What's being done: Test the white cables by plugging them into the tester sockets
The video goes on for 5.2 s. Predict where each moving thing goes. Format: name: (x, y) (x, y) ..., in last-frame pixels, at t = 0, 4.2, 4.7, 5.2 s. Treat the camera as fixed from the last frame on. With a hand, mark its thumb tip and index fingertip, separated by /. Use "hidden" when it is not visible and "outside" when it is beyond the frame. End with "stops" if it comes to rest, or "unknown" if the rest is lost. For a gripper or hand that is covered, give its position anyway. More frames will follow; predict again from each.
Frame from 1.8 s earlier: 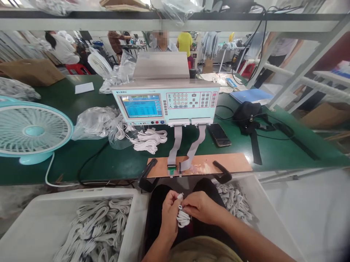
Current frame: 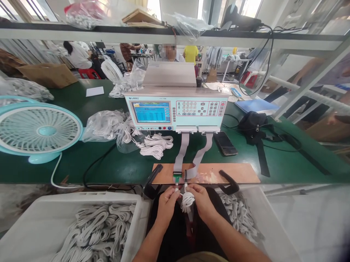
left hand: (178, 190)/(181, 198) (186, 214)/(190, 205) (187, 209)/(184, 214) (186, 202)/(184, 207)
right hand: (187, 187)/(187, 191) (194, 216)/(189, 227) unknown

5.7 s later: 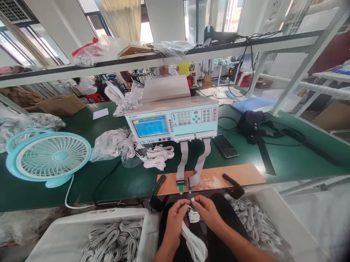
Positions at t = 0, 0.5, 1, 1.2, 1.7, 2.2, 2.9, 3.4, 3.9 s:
coiled white cable: (194, 215) (191, 210) (190, 209) (190, 208) (191, 209) (191, 209) (203, 225) hidden hidden
coiled white cable: (194, 244) (190, 238) (191, 235) (193, 232) (191, 231) (184, 229) (196, 253) outside outside
left hand: (188, 206)/(188, 202) (185, 201)/(185, 202) (182, 197)/(183, 207) (182, 196)/(184, 206) (181, 195)/(184, 204) (182, 197)/(182, 206) (187, 204)/(191, 213) (213, 214)/(212, 226) (210, 249)/(209, 253)
right hand: (193, 201)/(193, 205) (190, 198)/(191, 202) (189, 194)/(189, 200) (189, 195)/(188, 199) (187, 197)/(186, 197) (188, 199)/(188, 196) (201, 206)/(205, 214) outside outside

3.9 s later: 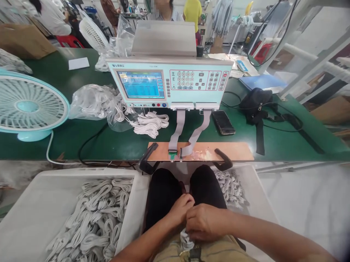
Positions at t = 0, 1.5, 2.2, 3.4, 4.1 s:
coiled white cable: (186, 239) (180, 178) (177, 179) (178, 176) (178, 171)
coiled white cable: hidden hidden hidden outside (179, 187)
coiled white cable: hidden hidden hidden outside (165, 180)
left hand: (193, 206)/(192, 209) (171, 167)/(173, 175) (173, 164)/(177, 170) outside/(65, 256) (172, 179)/(173, 164)
right hand: (192, 240)/(188, 237) (180, 164)/(179, 169) (179, 165)/(177, 167) (176, 169)/(179, 166) (179, 165)/(180, 169)

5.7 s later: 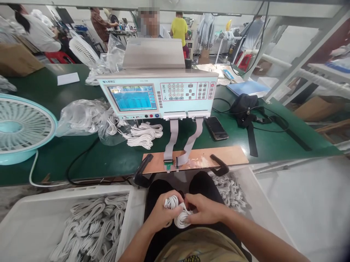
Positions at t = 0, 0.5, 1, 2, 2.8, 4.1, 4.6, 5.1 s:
coiled white cable: (183, 217) (181, 214) (181, 214) (178, 186) (179, 189) (177, 188) (177, 189) (175, 192)
coiled white cable: (171, 204) (171, 220) (170, 219) (166, 196) (158, 189) (160, 186) (161, 187) (159, 181)
left hand: (182, 208)/(182, 207) (177, 205)/(177, 199) (179, 205)/(176, 202) (169, 181)/(167, 183) (168, 178)/(164, 181) (168, 175)/(164, 180) stops
right hand: (188, 224)/(186, 211) (185, 211)/(186, 210) (187, 207)/(187, 211) (177, 176)/(177, 180) (177, 173)/(178, 180) (175, 173)/(175, 178) (175, 175)/(174, 180) (174, 177)/(177, 183)

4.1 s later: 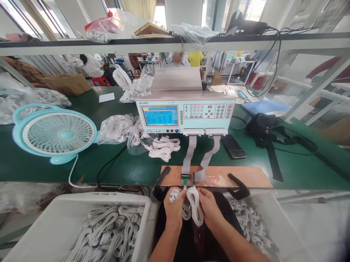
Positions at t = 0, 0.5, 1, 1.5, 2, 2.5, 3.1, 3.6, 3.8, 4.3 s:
coiled white cable: (178, 201) (179, 202) (177, 196) (196, 236) (209, 237) (199, 246) (204, 222) (198, 215) stops
left hand: (186, 189)/(182, 195) (187, 189)/(183, 194) (188, 189)/(183, 194) (200, 224)/(195, 209) (211, 226)/(212, 216) (202, 219)/(199, 218) (193, 200)/(190, 203) (190, 195)/(190, 201) stops
right hand: (194, 189)/(193, 194) (194, 191)/(192, 196) (193, 193)/(194, 200) (240, 218)/(240, 219) (212, 224)/(208, 216) (207, 234)/(205, 233) (198, 198)/(199, 205) (196, 193)/(195, 197) stops

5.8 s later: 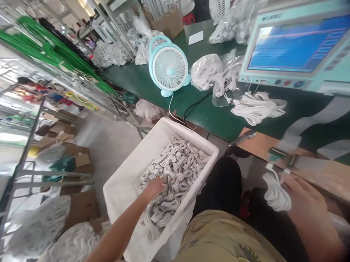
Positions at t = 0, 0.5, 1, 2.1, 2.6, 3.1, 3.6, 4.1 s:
coiled white cable: (277, 193) (277, 192) (278, 192) (291, 210) hidden hidden hidden hidden
coiled white cable: hidden hidden hidden (265, 192) (296, 230) (299, 228) (304, 240) (285, 192)
coiled white cable: hidden hidden hidden (240, 200) (250, 216) (257, 225) (258, 219) (266, 207)
left hand: (169, 184)/(168, 184) (157, 200)/(160, 194) (142, 168)/(140, 170) (275, 179)/(265, 186) (303, 210)/(289, 212) (304, 218)/(296, 223) (308, 224)/(309, 227) (288, 179)/(278, 173)

